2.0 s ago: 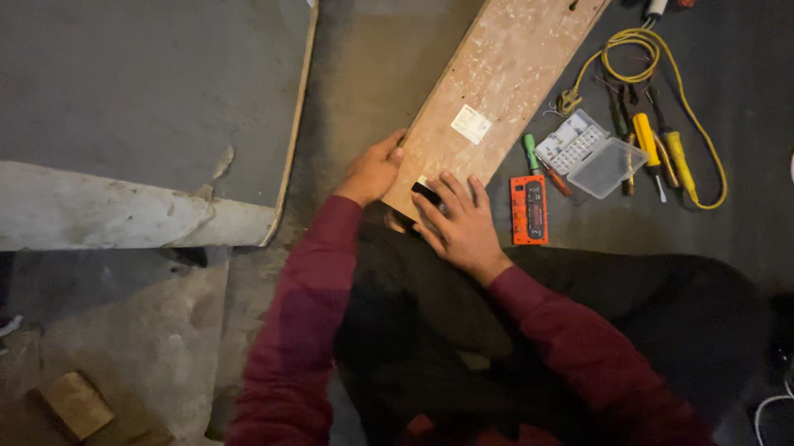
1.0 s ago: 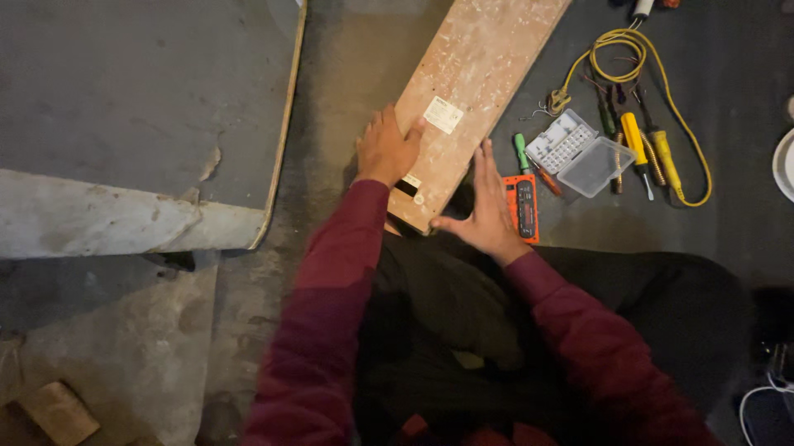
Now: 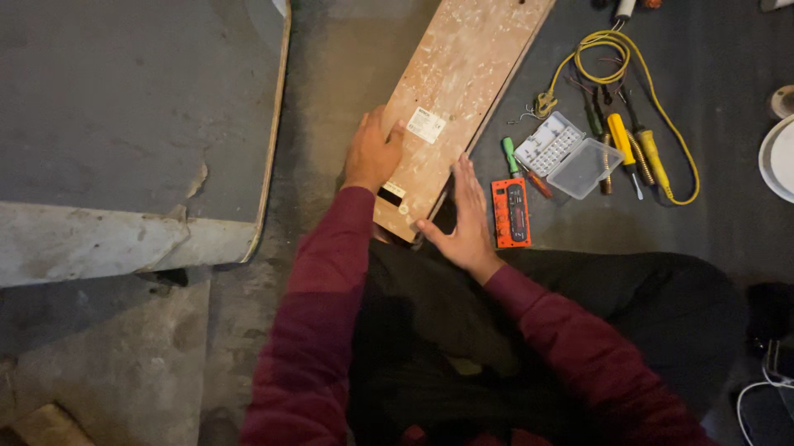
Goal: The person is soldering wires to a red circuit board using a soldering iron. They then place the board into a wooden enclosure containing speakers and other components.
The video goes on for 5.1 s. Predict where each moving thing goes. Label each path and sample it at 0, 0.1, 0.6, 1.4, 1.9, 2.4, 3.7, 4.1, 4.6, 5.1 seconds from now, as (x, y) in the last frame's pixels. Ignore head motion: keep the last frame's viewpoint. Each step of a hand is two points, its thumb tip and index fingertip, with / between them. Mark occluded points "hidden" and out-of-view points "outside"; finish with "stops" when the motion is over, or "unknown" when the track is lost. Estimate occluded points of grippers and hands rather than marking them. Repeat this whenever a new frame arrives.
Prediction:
left hand: (400, 124)/(381, 106) (401, 125)/(383, 105) (403, 131)/(382, 103) (398, 140)/(381, 131) (390, 124)/(383, 117) (396, 132)/(387, 120) (404, 133)/(394, 114) (384, 135)/(377, 135) (387, 135)/(375, 137) (396, 139)/(371, 133)
right hand: (419, 222)/(460, 162) (419, 223)/(461, 164) (412, 225)/(457, 161) (420, 218)/(465, 160) (419, 218)/(469, 158) (419, 218)/(470, 159) (400, 237)/(408, 186) (398, 241)/(413, 184) (399, 242)/(415, 181) (407, 222)/(415, 175)

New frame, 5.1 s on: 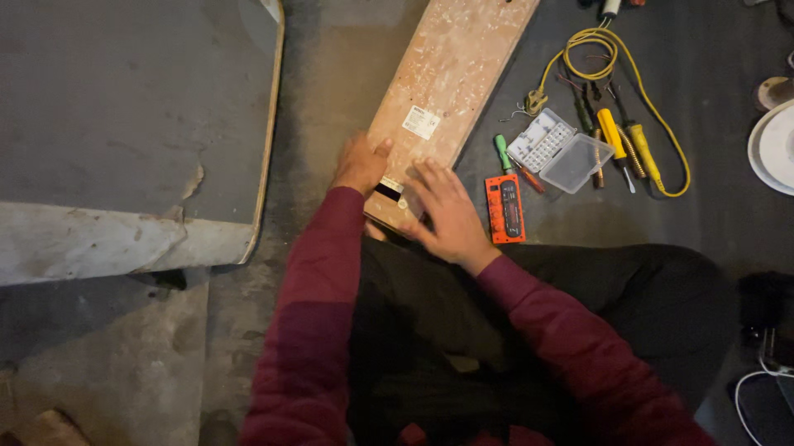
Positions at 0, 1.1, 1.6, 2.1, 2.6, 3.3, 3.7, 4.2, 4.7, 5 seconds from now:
wooden speaker enclosure: (448, 87) (466, 94) (466, 96) (471, 103) (470, 95) (487, 93) (487, 91) (491, 87) (475, 44) (433, 31)
left hand: (391, 141)/(367, 136) (387, 140)/(385, 139) (387, 142)/(388, 138) (396, 149)/(391, 139) (399, 154)/(388, 144) (434, 127)/(404, 121) (404, 105)/(399, 121) (418, 106)/(410, 130) (383, 73)/(385, 61) (365, 44)/(360, 18)
right hand: (404, 222)/(409, 176) (389, 196)/(404, 149) (452, 144)/(488, 94) (445, 104)/(474, 51) (418, 104)/(451, 49) (486, 124)/(535, 104) (492, 126)/(521, 106) (499, 128)/(480, 122) (544, 78)/(536, 37) (492, 42)/outside

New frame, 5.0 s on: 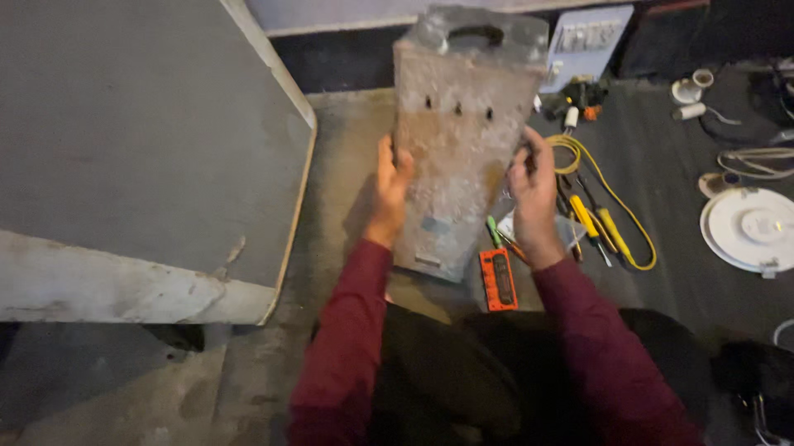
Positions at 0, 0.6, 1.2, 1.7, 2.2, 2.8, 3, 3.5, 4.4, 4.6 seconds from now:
wooden speaker enclosure: (462, 149) (439, 206) (463, 199) (450, 214) (464, 206) (466, 160) (470, 153) (478, 162) (444, 192) (449, 192)
red circuit board module: (498, 280) (498, 280) (498, 280) (498, 280) (498, 280) (498, 280) (498, 280) (498, 280) (514, 287) (516, 278)
left hand: (404, 157)/(395, 130) (365, 222)/(360, 145) (397, 222)/(394, 167) (407, 233)/(364, 153) (432, 231)/(373, 151) (438, 223)/(403, 179) (440, 223)/(407, 177) (443, 218)/(412, 169) (423, 238)/(389, 211) (427, 239)/(394, 214)
right hand: (517, 167)/(527, 129) (510, 208)/(505, 127) (489, 252)/(525, 195) (487, 237)/(517, 168) (497, 238)/(569, 108) (480, 239)/(501, 191) (477, 235)/(490, 196) (481, 232)/(487, 210) (506, 270)/(526, 254) (506, 276)/(525, 253)

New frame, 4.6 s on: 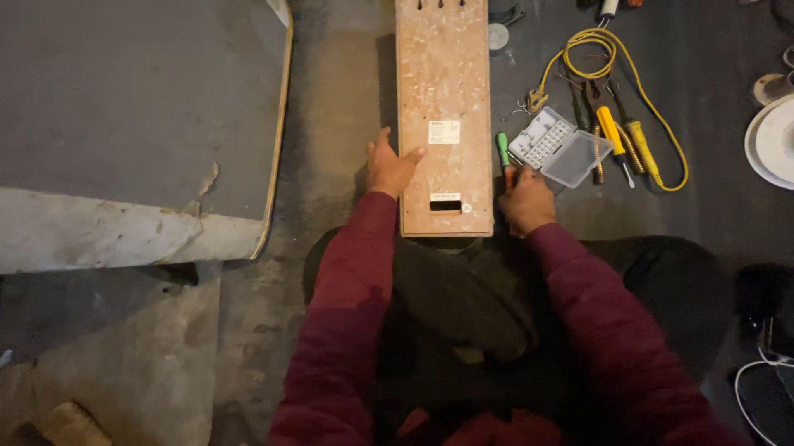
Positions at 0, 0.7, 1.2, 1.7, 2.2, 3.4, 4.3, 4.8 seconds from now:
red circuit board module: (514, 198) (475, 181) (443, 182) (438, 201) (435, 198) (444, 203) (443, 200) (437, 195)
left hand: (421, 152)/(385, 127) (447, 226)/(467, 173) (423, 185)/(428, 183) (421, 204)/(412, 206) (416, 203)/(395, 180) (449, 218)/(460, 193) (445, 222)/(462, 183) (448, 208)/(451, 162)
right hand: (503, 194)/(523, 170) (486, 163)/(494, 143) (471, 178)/(480, 198) (460, 195)/(485, 213) (457, 198)/(469, 213) (479, 202)/(476, 207) (477, 198)/(473, 205) (514, 174)/(528, 179)

